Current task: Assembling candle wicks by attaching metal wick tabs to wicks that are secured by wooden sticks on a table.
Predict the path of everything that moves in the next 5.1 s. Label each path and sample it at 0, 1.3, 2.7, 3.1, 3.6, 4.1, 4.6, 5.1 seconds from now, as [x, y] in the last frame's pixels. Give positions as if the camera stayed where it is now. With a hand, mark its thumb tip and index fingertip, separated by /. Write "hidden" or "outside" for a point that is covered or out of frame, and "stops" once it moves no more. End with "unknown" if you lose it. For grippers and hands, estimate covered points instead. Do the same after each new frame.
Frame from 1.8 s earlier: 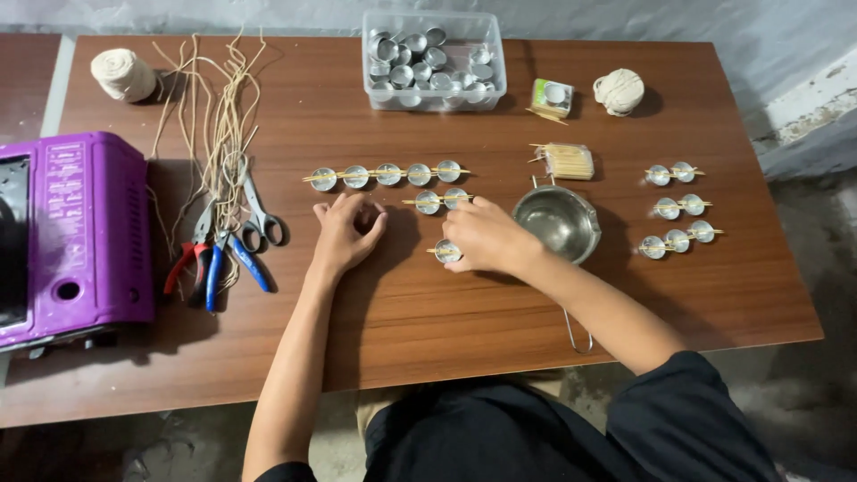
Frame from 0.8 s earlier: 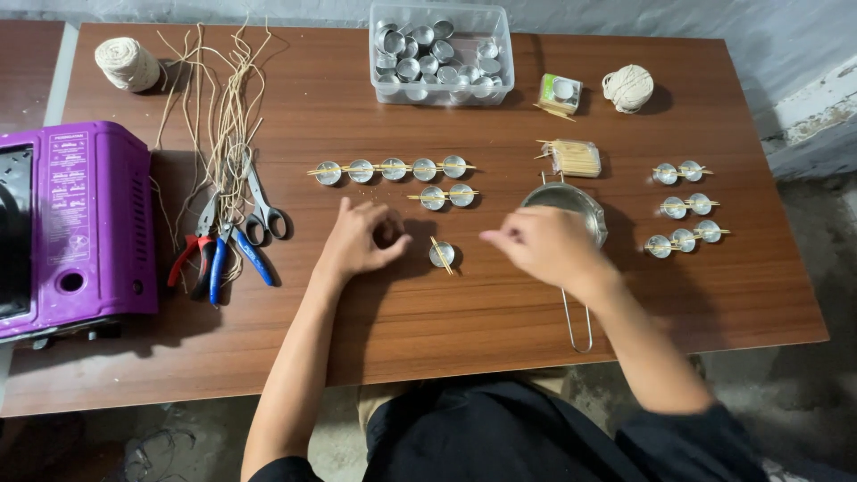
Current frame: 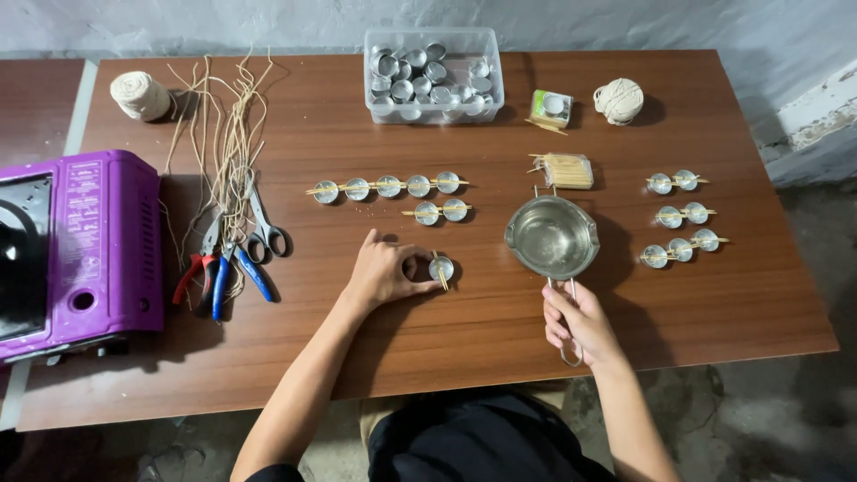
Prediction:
steel pouring pot with wire handle: [552, 237] [518, 253] [517, 251] [518, 252] [533, 248] [545, 244] stops
left hand: [438, 288]/[427, 261] [447, 290]/[442, 263] [448, 290]/[441, 263] [447, 294]/[438, 258] [441, 290]/[440, 240] [414, 261]/[408, 226] [345, 208]/[338, 213] [353, 209]/[341, 212]
right hand: [544, 289]/[540, 292] [517, 311]/[520, 310] [515, 310]/[519, 309] [516, 309]/[520, 310] [535, 303]/[537, 304] [543, 298]/[546, 304] [529, 286]/[536, 277] [448, 294]/[473, 265]

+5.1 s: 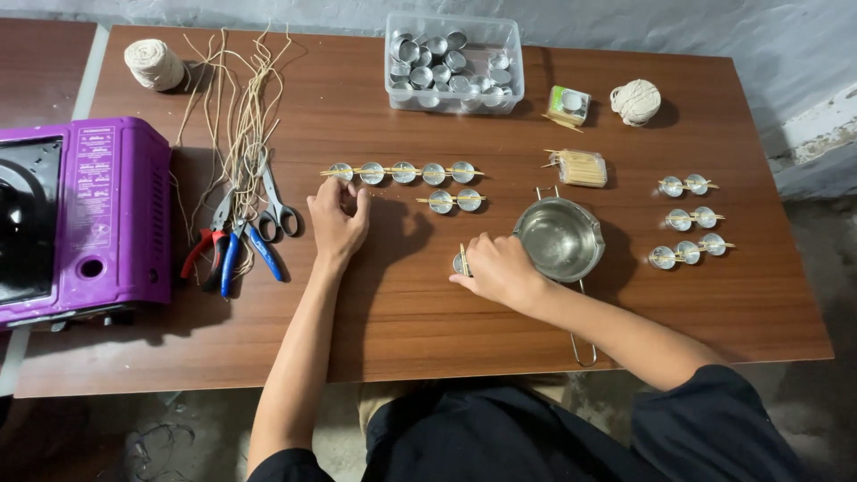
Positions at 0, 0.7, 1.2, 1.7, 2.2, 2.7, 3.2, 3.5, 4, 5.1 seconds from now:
tealight tin with wick and sticks: [462, 264] [457, 257] [439, 253] [420, 238] [412, 225] [408, 217] [407, 209] stops
right hand: [457, 284]/[483, 257] [458, 272]/[472, 251] [447, 268]/[450, 242] [430, 254]/[424, 225] [423, 239]/[415, 211] [419, 231]/[411, 201] [419, 222]/[408, 193] [418, 220]/[407, 193] [420, 223]/[407, 190] [681, 279]/[676, 246]

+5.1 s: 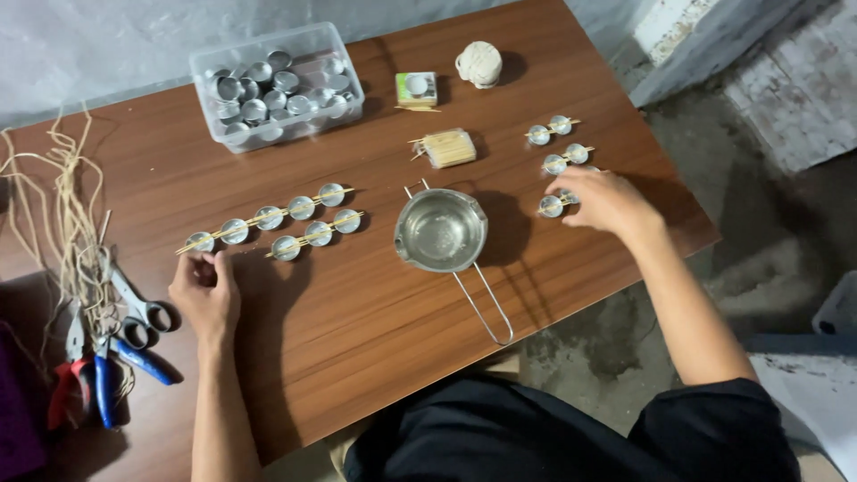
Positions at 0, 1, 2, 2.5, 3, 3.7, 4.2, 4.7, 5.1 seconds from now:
steel pouring pot with wire handle: [441, 230] [441, 230] [441, 230] [441, 230] [438, 230] [429, 237] [405, 246] [389, 252] [383, 253]
tealight tin with wick and sticks: [550, 206] [502, 209] [346, 299] [334, 303] [336, 300] stops
left hand: [220, 254]/[214, 261] [223, 255]/[218, 264] [225, 253]/[217, 264] [329, 318]/[298, 282] [355, 324]/[325, 284] [349, 319]/[322, 281] [350, 322]/[322, 280] [332, 333]/[306, 283] [321, 325]/[297, 297]
right hand: [567, 223]/[553, 193] [505, 230]/[499, 203] [343, 315]/[353, 291] [442, 244]/[452, 240] [452, 276]/[450, 287] [439, 291]/[443, 292] [413, 302]/[422, 301] [400, 311]/[408, 308] [396, 311]/[404, 308]

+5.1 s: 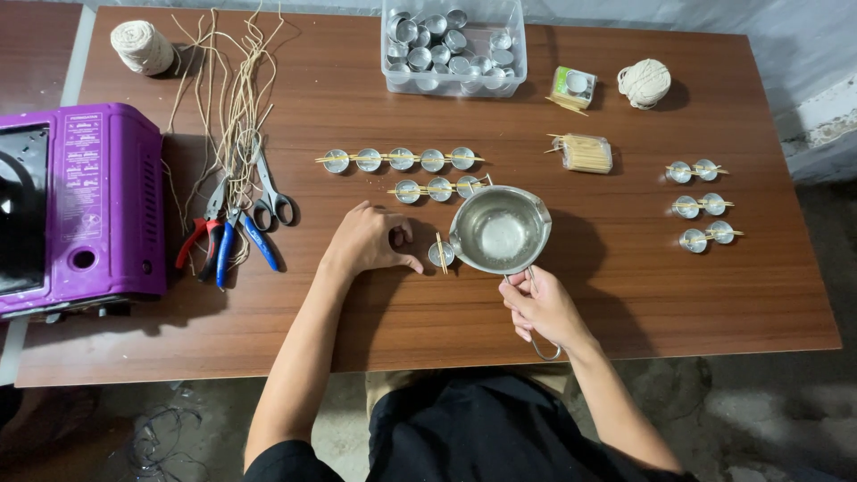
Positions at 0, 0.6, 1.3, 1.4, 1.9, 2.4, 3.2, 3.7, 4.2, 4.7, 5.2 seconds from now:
steel pouring pot with wire handle: [499, 230] [496, 229] [499, 229] [499, 229] [500, 229] [501, 229] [501, 229] [506, 227] [559, 225] [577, 226] [574, 225]
left hand: [422, 274]/[407, 241] [394, 255]/[377, 235] stops
right hand: [500, 287]/[505, 288] [497, 287]/[502, 288] [499, 286]/[506, 287] [500, 288]/[506, 287] [501, 287]/[507, 287] [503, 289]/[508, 287] [504, 289]/[508, 288] [506, 284]/[511, 283] [555, 278]/[559, 281] [570, 275]/[576, 286] [561, 276]/[569, 293]

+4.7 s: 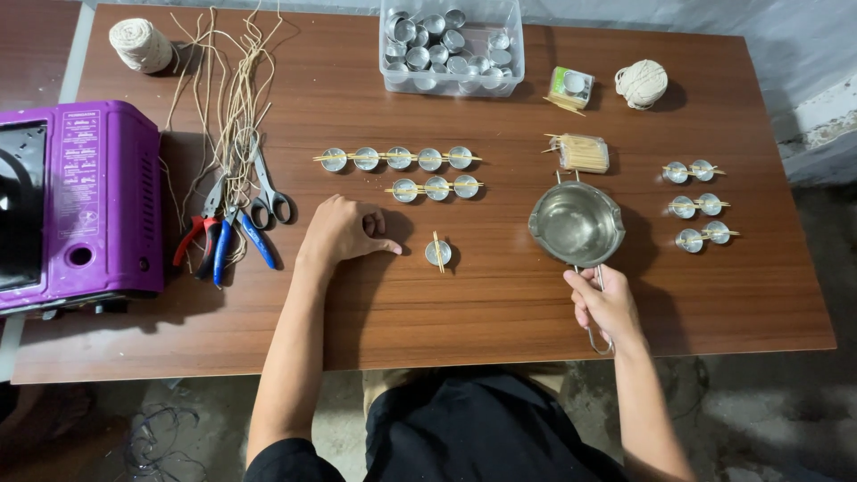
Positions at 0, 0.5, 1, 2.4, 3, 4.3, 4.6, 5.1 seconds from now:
tealight tin with wick and sticks: [438, 252] [438, 252] [438, 252] [406, 242] [379, 214] [369, 188] stops
left hand: [396, 255]/[377, 233] [394, 255]/[375, 233] [378, 223]/[362, 222] [343, 200]/[325, 209] [341, 203]/[323, 211] [341, 205]/[325, 211] [341, 204]/[325, 212] [355, 197]/[349, 169]
right hand: [569, 274]/[575, 285] [559, 275]/[568, 292] [479, 265]/[493, 241] [414, 258]/[418, 233] [392, 229]/[385, 204] [379, 204]/[369, 179] [378, 206]/[367, 180] [390, 203]/[393, 182]

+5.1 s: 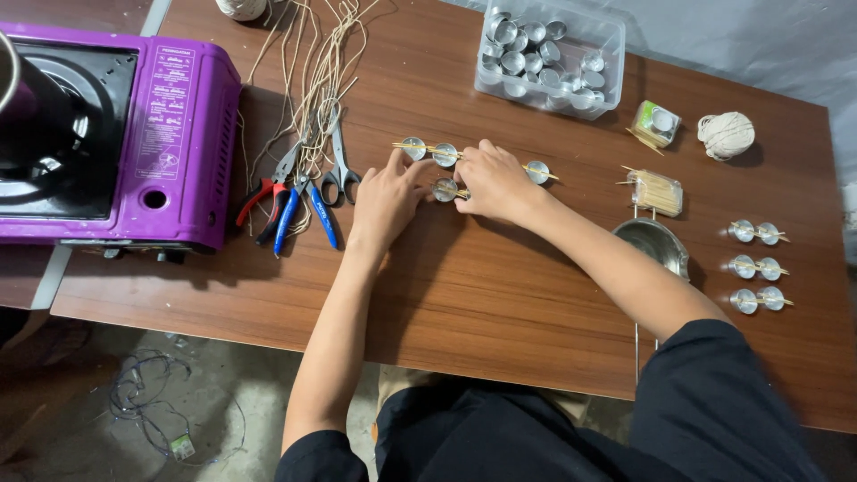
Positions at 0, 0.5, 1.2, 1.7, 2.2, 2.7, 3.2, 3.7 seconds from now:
left hand: [429, 194]/[432, 164] [429, 187]/[423, 180] [424, 181]/[418, 180] [425, 183]/[414, 179] [426, 186]/[420, 171] [468, 224]/[428, 232] [518, 286]/[485, 282] [520, 281]/[491, 281]
right hand: [459, 205]/[466, 185] [458, 199]/[467, 191] [459, 197]/[468, 189] [460, 197]/[470, 187] [604, 189]/[609, 178] [819, 336]/[836, 324] [757, 336]/[773, 304] [744, 319]/[753, 296]

